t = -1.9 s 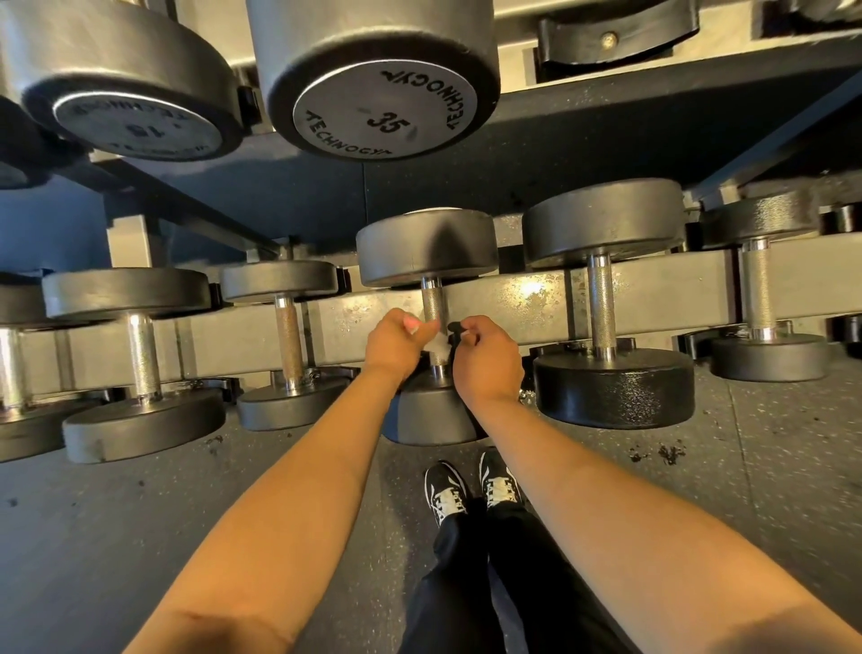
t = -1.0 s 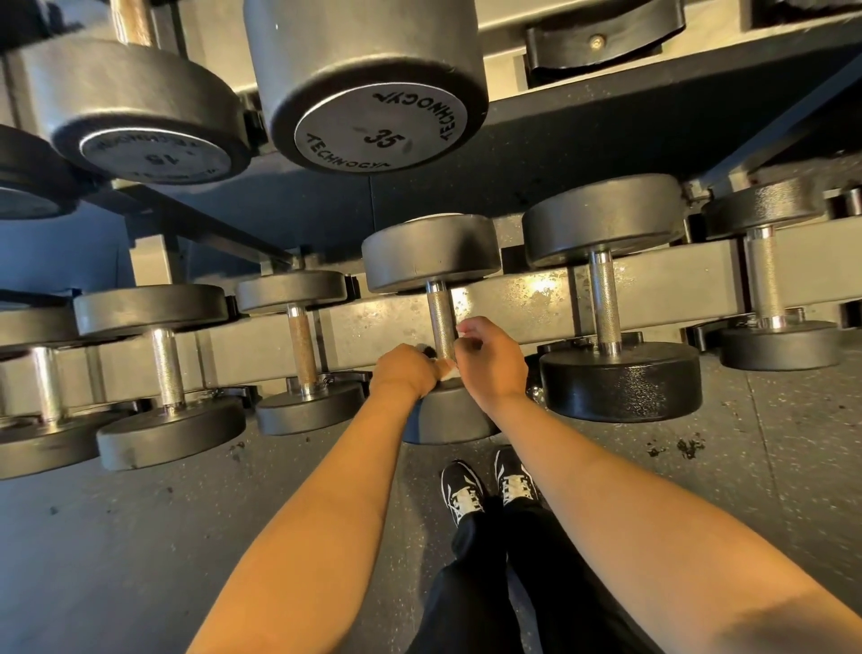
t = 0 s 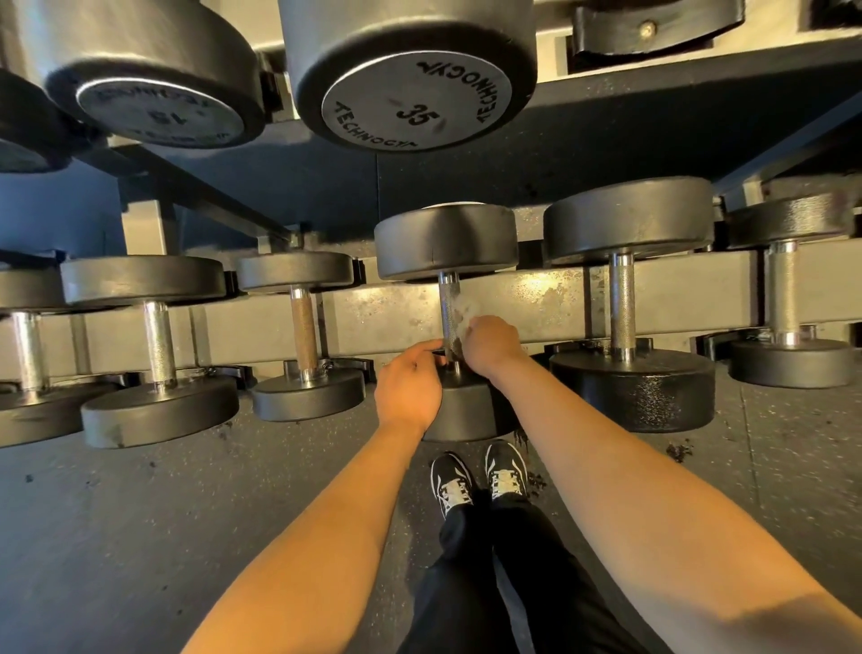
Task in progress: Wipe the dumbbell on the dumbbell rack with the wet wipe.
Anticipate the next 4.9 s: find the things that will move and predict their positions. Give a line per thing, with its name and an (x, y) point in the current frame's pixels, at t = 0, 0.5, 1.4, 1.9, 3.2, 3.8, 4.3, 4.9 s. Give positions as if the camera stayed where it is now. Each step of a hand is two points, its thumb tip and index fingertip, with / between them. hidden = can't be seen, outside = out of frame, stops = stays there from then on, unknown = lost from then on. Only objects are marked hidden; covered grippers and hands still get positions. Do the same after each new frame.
white wet wipe: (462, 318) (460, 286) (436, 331) (439, 288) (435, 345) (185, 283) outside outside
left hand: (420, 351)/(445, 339) (421, 352)/(448, 342) (432, 346)/(433, 323) (433, 299)/(437, 308) (429, 353)/(425, 349) (185, 303)/(201, 295) outside outside
right hand: (471, 339)/(472, 338) (469, 299)/(460, 294) (441, 351)/(446, 370) (471, 342)/(459, 334) (457, 340)/(441, 329) (145, 327)/(145, 282) outside outside

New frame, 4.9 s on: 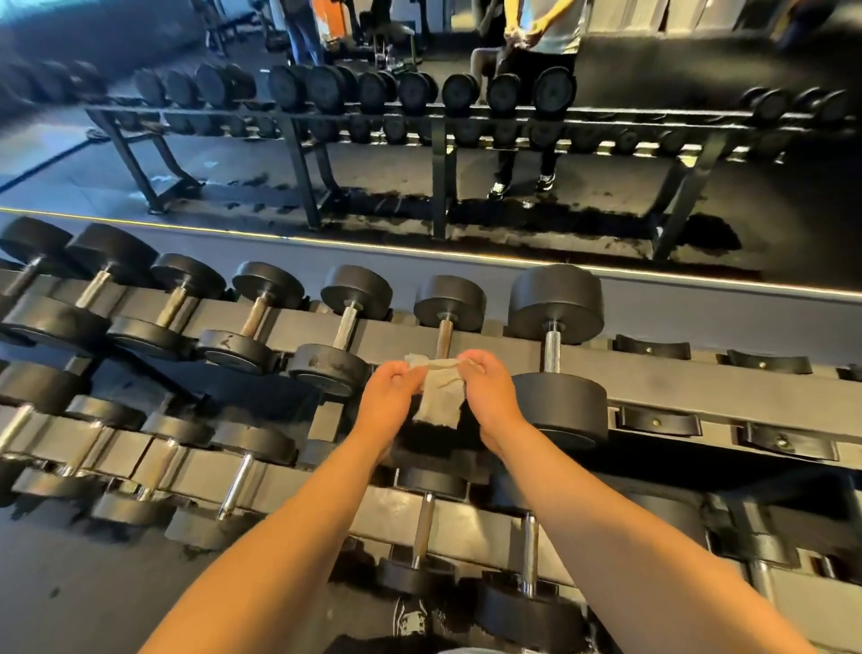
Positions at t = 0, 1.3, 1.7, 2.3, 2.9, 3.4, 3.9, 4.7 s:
white wet wipe: (439, 392) (400, 338) (428, 336) (426, 344) (420, 344) (426, 339) (434, 313) (436, 313)
left hand: (425, 367)/(420, 376) (396, 306)/(392, 292) (416, 322)/(419, 329) (424, 327)/(426, 304) (415, 340)/(422, 332) (413, 326)/(420, 318) (433, 305)/(440, 322) (435, 319)/(438, 320)
right hand: (461, 364)/(453, 358) (408, 317)/(414, 300) (434, 313)/(441, 291) (443, 327)/(442, 304) (439, 340)/(434, 340) (441, 335)/(439, 326) (433, 332)/(437, 310) (442, 317)/(437, 310)

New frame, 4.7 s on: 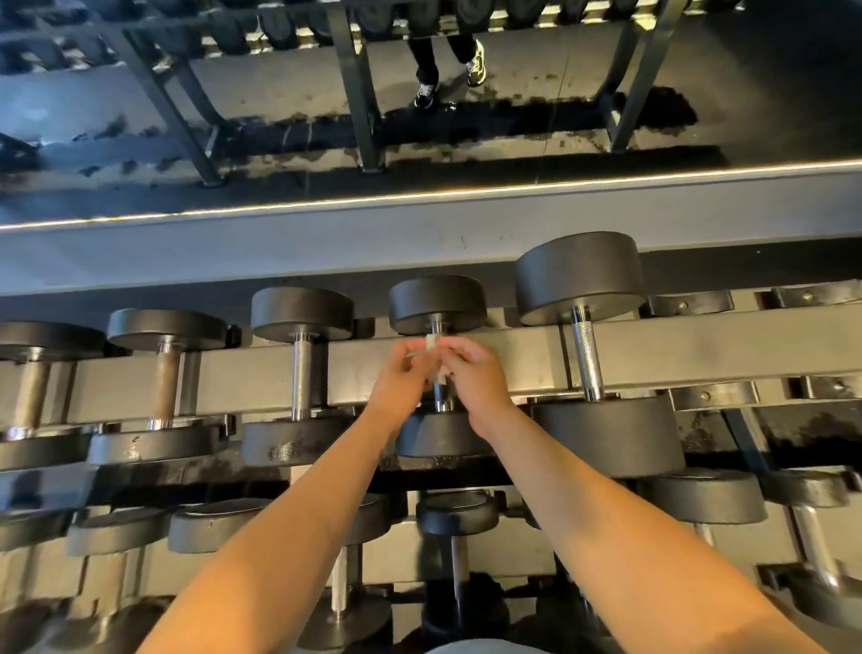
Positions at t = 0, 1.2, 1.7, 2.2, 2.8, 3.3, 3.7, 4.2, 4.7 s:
white wet wipe: (432, 345) (428, 344) (413, 342) (435, 392) (446, 399) (440, 333) (443, 359) (446, 349) (428, 364)
left hand: (433, 355)/(436, 351) (427, 354)/(436, 343) (409, 346)/(414, 336) (431, 396)/(436, 399) (438, 399)/(447, 397) (432, 374)/(433, 349) (423, 376)/(431, 356) (426, 378)/(438, 360) (419, 376)/(430, 356)
right hand: (443, 350)/(434, 341) (465, 367)/(449, 357) (466, 368)/(449, 359) (468, 366)/(450, 358) (460, 366)/(453, 354) (451, 333)/(442, 323) (459, 363)/(445, 359) (464, 353)/(457, 345) (459, 380)/(438, 372)

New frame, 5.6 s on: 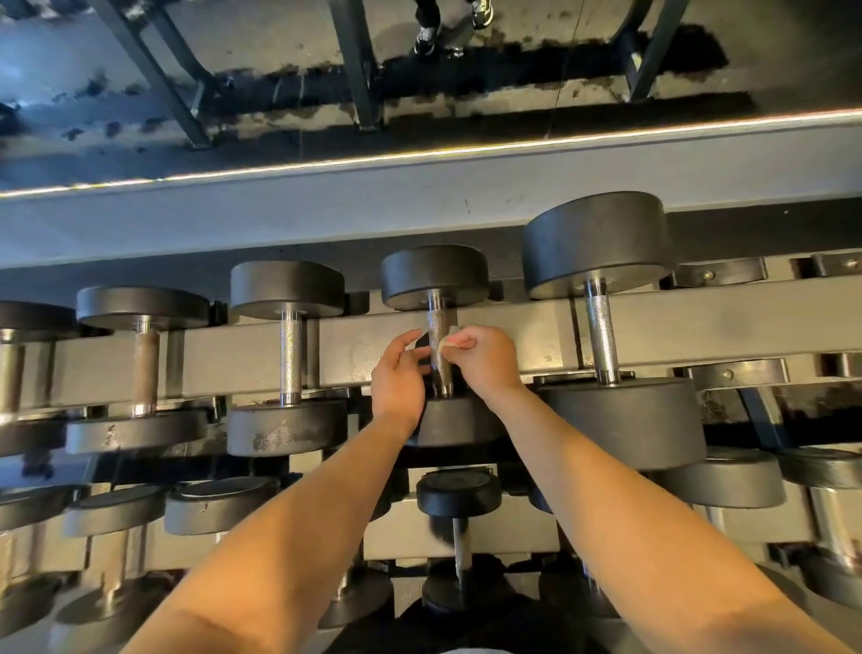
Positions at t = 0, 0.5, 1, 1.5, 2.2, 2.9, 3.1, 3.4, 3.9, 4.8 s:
white wet wipe: (451, 340) (443, 323) (436, 307) (445, 320) (427, 316) (430, 341) (431, 320) (437, 336) (442, 320) (429, 343)
left hand: (407, 352)/(422, 333) (432, 358)/(442, 347) (436, 339)/(451, 326) (446, 320)/(450, 308) (421, 320)/(424, 315) (426, 349)/(428, 358) (432, 329)/(430, 336) (444, 351)/(438, 352) (448, 333)/(451, 333) (426, 351)/(438, 355)
right hand: (447, 349)/(446, 346) (439, 354)/(427, 355) (464, 358)/(447, 345) (468, 360)/(456, 345) stops

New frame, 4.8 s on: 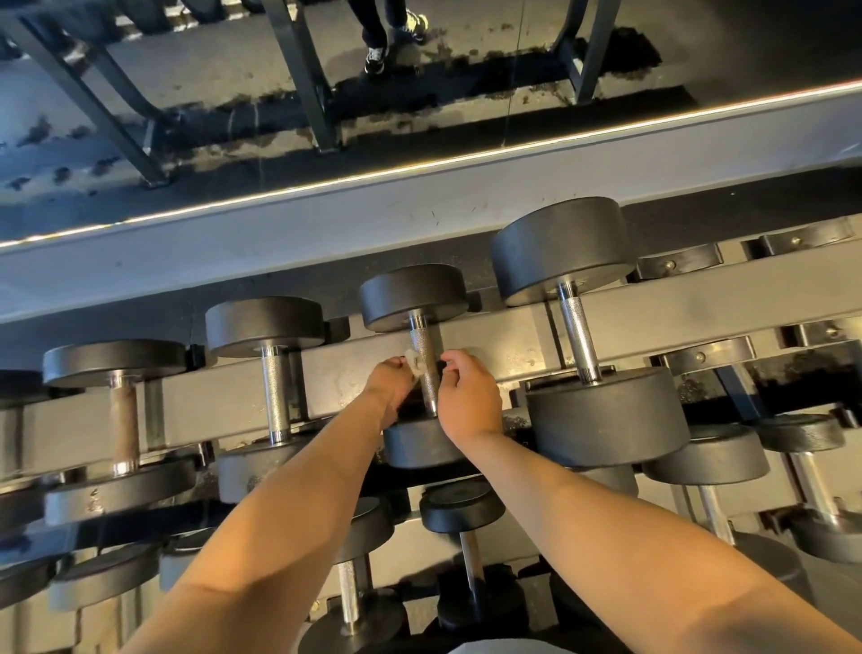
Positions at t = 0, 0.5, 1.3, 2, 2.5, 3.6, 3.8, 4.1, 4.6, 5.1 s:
white wet wipe: (414, 361) (413, 349) (417, 373) (439, 371) (428, 348) (516, 607) (515, 643) outside (491, 597) (482, 437)
left hand: (411, 370)/(424, 372) (407, 335)/(425, 337) (405, 368)/(409, 369) (437, 381)/(449, 380) (428, 368)/(430, 362) (502, 614)/(484, 589) outside/(471, 621) outside/(471, 653) (472, 599)/(482, 591) (449, 477)/(423, 430)
right hand: (451, 370)/(439, 355) (451, 370)/(441, 354) (453, 366)/(443, 353) (457, 366)/(459, 338) (455, 365)/(443, 355) (539, 601)/(522, 587) (548, 646)/(518, 606) (519, 653)/(501, 620) (504, 584)/(502, 560) (502, 444)/(491, 419)

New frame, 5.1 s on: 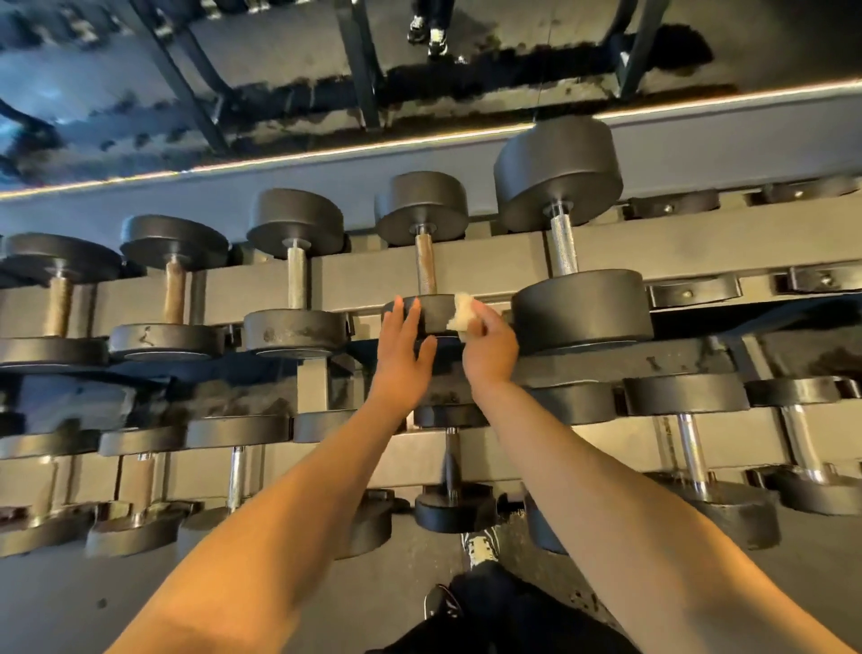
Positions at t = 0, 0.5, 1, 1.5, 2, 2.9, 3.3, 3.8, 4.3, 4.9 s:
white wet wipe: (463, 314) (439, 311) (414, 308) (386, 304) (404, 374) (429, 467) (450, 454) (454, 442) stops
left hand: (430, 339)/(413, 300) (462, 340)/(469, 302) (415, 323)/(400, 292) (416, 319)/(399, 293) (388, 336)/(402, 341) (421, 472)/(429, 462) (452, 463)/(449, 465) (455, 452)/(454, 452) (455, 442)/(457, 444) (453, 446)/(452, 450)
right hand: (479, 319)/(474, 302) (472, 313)/(465, 292) (450, 339)/(450, 298) (447, 336)/(449, 297) (445, 345)/(451, 297) (454, 500)/(458, 478) (461, 478)/(470, 459) (465, 482)/(471, 460) stops

